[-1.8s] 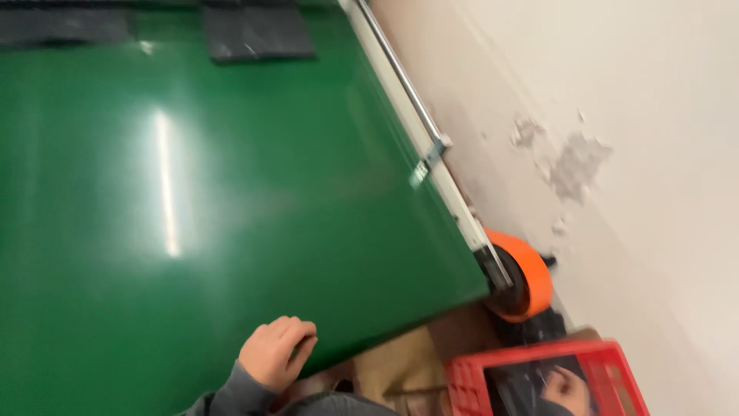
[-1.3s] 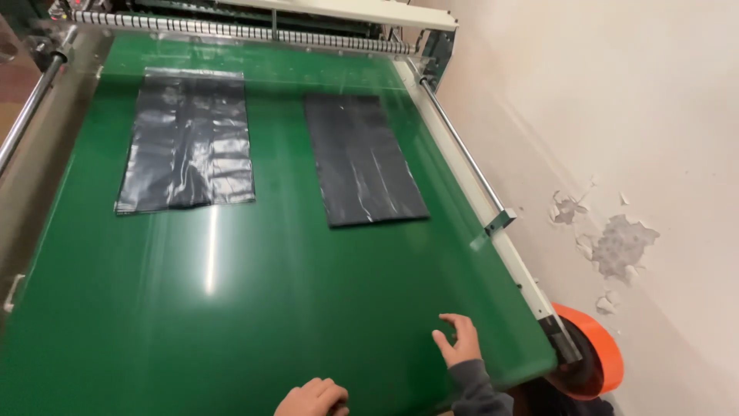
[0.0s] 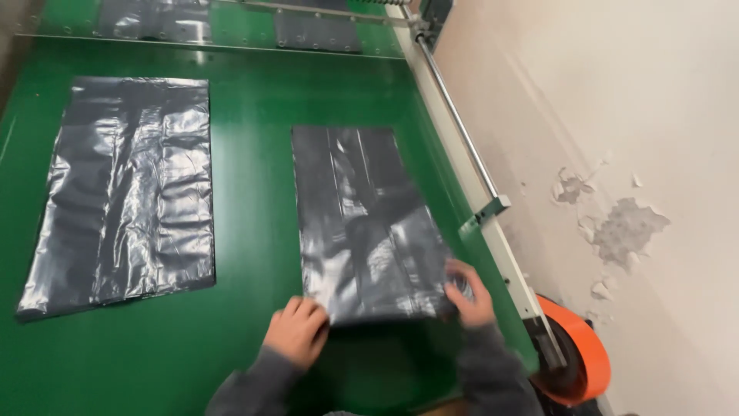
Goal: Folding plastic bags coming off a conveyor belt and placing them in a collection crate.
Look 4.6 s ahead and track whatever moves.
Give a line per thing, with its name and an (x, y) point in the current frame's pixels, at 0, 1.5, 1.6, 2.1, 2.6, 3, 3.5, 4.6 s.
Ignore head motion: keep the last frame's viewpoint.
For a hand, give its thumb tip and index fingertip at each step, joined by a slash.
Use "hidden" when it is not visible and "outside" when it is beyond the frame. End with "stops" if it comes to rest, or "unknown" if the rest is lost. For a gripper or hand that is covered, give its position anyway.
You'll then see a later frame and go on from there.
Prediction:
black plastic bag: (367, 225) (331, 245) (330, 254) (348, 284) (379, 283) (360, 294) stops
black plastic bag: (129, 191) (129, 191) (129, 191) (129, 191) (129, 191) (133, 184) (153, 195) (268, 291)
left hand: (323, 329)/(321, 319) (247, 238)/(284, 240) (257, 254)/(269, 246) (324, 333)/(325, 328) (359, 268)/(342, 270) (214, 293)/(173, 257) (188, 290)/(180, 278) (179, 238)/(175, 241)
right hand: (450, 289)/(454, 272) (391, 286)/(381, 274) (389, 296)/(379, 284) (342, 344)/(329, 319) (407, 309)/(402, 300) (363, 308)/(363, 290) (203, 269)/(192, 242) (306, 228)/(315, 218)

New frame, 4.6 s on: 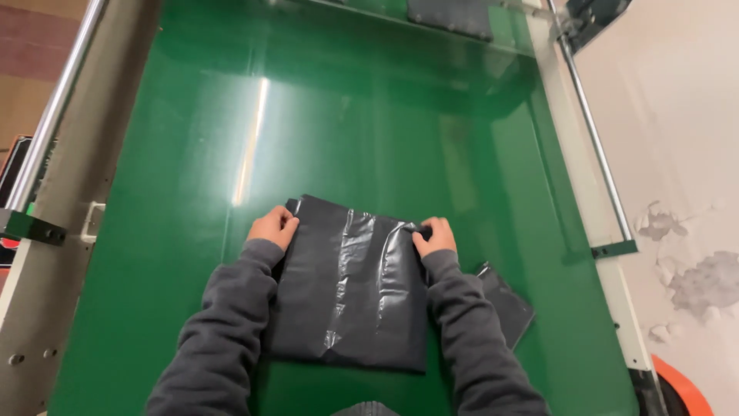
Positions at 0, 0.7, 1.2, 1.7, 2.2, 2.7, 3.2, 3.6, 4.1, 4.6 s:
black plastic bag: (506, 306) (506, 306) (506, 306) (506, 306) (506, 306) (538, 321) (496, 310) (535, 337) outside outside
black plastic bag: (350, 283) (353, 312) (335, 352) (353, 362) (377, 346) (501, 333) (484, 304) (518, 328) outside outside
left hand: (296, 219)/(289, 220) (300, 256)/(324, 268) (260, 370)/(242, 324) outside/(327, 410) (358, 330)/(341, 319) (482, 309)/(473, 300) (486, 291)/(468, 266) (523, 329)/(536, 314) outside/(587, 403) (483, 400)/(491, 386)
right hand: (415, 233)/(424, 225) (396, 267)/(395, 258) (408, 366)/(404, 361) outside/(323, 402) (394, 363)/(385, 349) (515, 339)/(541, 331) (506, 308)/(536, 295) (550, 345)/(594, 310) outside outside

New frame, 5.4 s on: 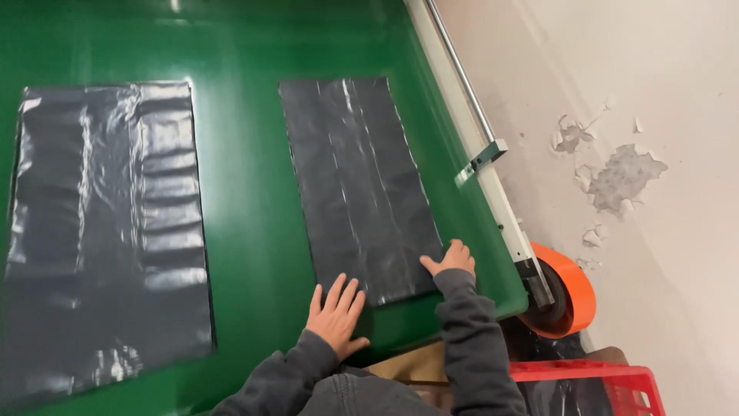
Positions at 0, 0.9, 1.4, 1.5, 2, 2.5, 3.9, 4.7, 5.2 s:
black plastic bag: (358, 188) (358, 228) (359, 223) (359, 222) (353, 230) (370, 230) (393, 260) (407, 252) (407, 252)
black plastic bag: (110, 237) (110, 237) (110, 237) (110, 237) (110, 237) (110, 237) (110, 237) (180, 268) (230, 232)
left hand: (365, 343)/(361, 293) (304, 236)/(303, 232) (299, 168)/(288, 163) (309, 169)/(298, 165) (255, 215)/(302, 220) (353, 243)/(344, 209) (339, 271)/(314, 254) (204, 403)/(196, 385) (89, 238)/(86, 228)
right hand: (425, 256)/(455, 240) (482, 232)/(444, 241) (389, 171)/(402, 142) (386, 173)/(394, 151) (415, 242)/(413, 233) (343, 232)/(352, 198) (414, 272)/(416, 265) (236, 373)/(214, 368) (274, 202)/(276, 194)

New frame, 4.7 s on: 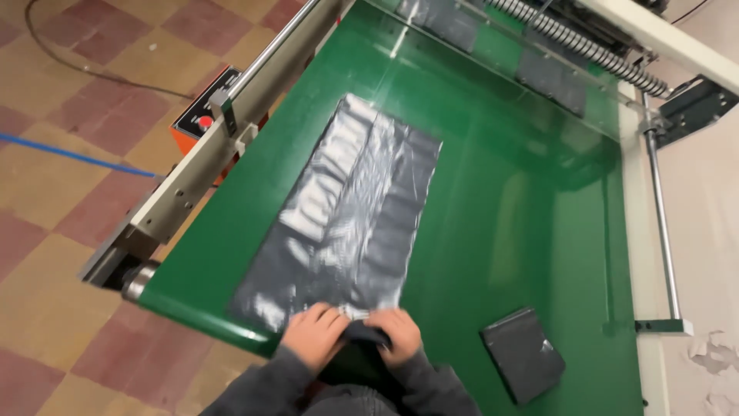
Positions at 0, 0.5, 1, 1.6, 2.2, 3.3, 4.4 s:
black plastic bag: (523, 355) (523, 355) (523, 355) (523, 355) (523, 355) (517, 323) outside
black plastic bag: (344, 225) (381, 220) (378, 214) (357, 221) (379, 239) (516, 323) outside
left hand: (337, 337)/(341, 320) (347, 171)/(345, 163) (365, 140)/(353, 127) (297, 161)/(322, 174) (347, 263)/(354, 259) (514, 293)/(504, 285) (580, 413)/(598, 404)
right hand: (378, 332)/(371, 316) (456, 225)/(460, 220) (428, 168)/(439, 157) (408, 245)/(406, 233) (356, 278)/(353, 257) (550, 342)/(573, 345) outside

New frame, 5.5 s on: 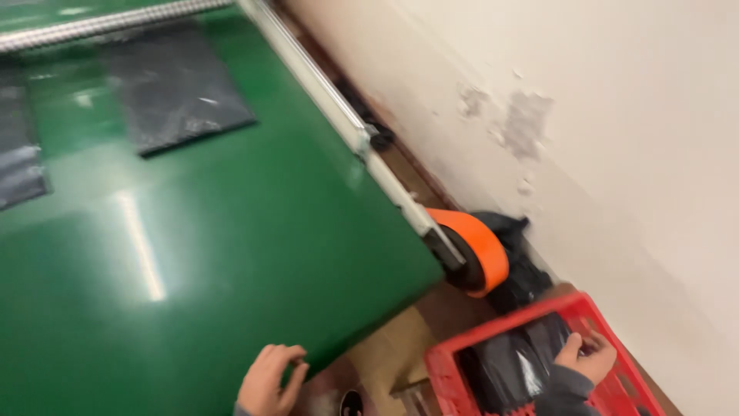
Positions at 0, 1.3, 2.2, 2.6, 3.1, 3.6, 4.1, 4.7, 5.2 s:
black plastic bag: (179, 87) (185, 215) (240, 243) (244, 241) (233, 267) (240, 265) (286, 271) (306, 260) (306, 260)
black plastic bag: (18, 139) (18, 139) (18, 139) (18, 139) (18, 139) (18, 139) (18, 139) outside outside
left hand: (299, 365)/(297, 352) (247, 342)/(222, 306) (182, 215)/(170, 214) (207, 228)/(198, 220) (169, 284)/(203, 278) (225, 325)/(221, 322) (254, 270)/(248, 269) outside/(70, 393) outside
right hand: (571, 335)/(584, 335) (317, 232)/(334, 223) (300, 176)/(302, 187) (274, 189)/(278, 175) (312, 262)/(298, 254) (254, 316)/(233, 293) (313, 279)/(308, 271) (206, 329)/(199, 318) outside

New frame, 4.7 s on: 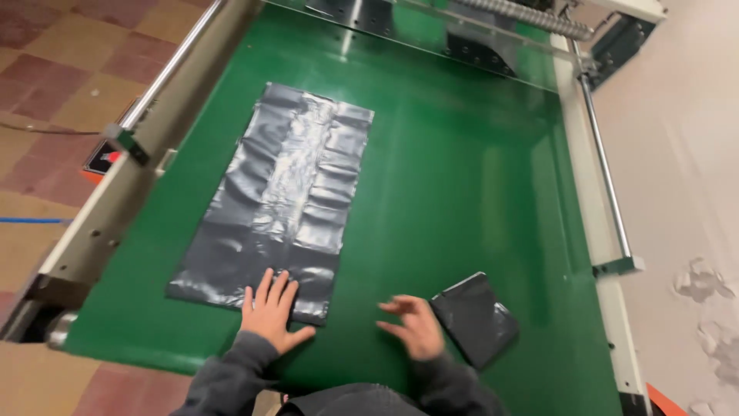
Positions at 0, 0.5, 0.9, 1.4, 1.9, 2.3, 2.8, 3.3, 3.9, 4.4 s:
black plastic bag: (476, 319) (476, 319) (476, 319) (476, 319) (476, 319) (476, 319) (476, 319) (476, 319) (476, 319) (466, 301)
black plastic bag: (283, 206) (300, 224) (334, 271) (340, 264) (326, 277) (319, 278) (340, 287) (340, 285) (419, 294) (420, 288)
left hand: (314, 331)/(298, 280) (296, 329)/(292, 317) (233, 315)/(237, 303) (287, 177)/(279, 176) (250, 201)/(289, 215) (233, 248)/(236, 234) (295, 307)/(298, 311) (323, 258)/(308, 254) (435, 276)/(427, 268) (462, 279)/(449, 259)
right hand: (413, 317)/(403, 300) (315, 333)/(306, 306) (395, 321)/(396, 319) (374, 191)/(386, 172) (356, 216)/(351, 209) (357, 285)/(350, 278) (310, 333)/(298, 319) (358, 295)/(359, 297) (470, 318)/(503, 305) (492, 315)/(526, 300)

